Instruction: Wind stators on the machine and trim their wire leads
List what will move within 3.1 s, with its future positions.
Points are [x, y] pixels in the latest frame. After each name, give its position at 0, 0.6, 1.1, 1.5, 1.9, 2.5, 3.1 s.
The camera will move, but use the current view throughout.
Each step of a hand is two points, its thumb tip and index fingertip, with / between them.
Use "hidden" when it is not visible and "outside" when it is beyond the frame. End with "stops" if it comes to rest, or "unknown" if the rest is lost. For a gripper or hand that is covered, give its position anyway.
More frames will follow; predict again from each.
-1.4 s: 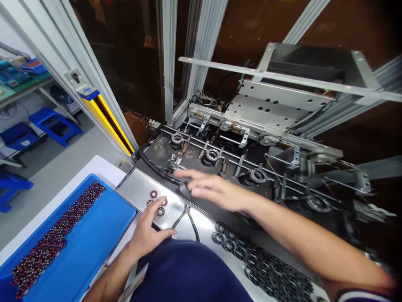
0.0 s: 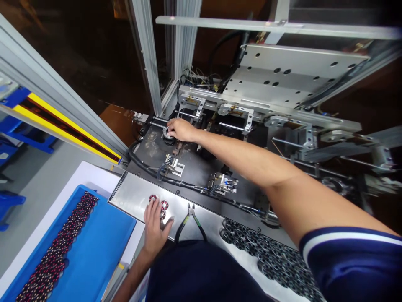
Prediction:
grey metal stator core with black insulation: [224, 235] [224, 235] [224, 235] [225, 231] [227, 243] [234, 266] [209, 143]
left hand: [170, 219]/[162, 203] [167, 237]/[166, 227] [227, 252]/[230, 241] [232, 245]/[232, 234] [248, 272]/[237, 249] outside/[267, 286] [221, 237]/[225, 228]
right hand: [168, 133]/[170, 133] [183, 140]/[176, 132] [338, 158]/[328, 116] [254, 261]/[246, 249] [256, 279]/[254, 271] outside [219, 145]/[216, 149]

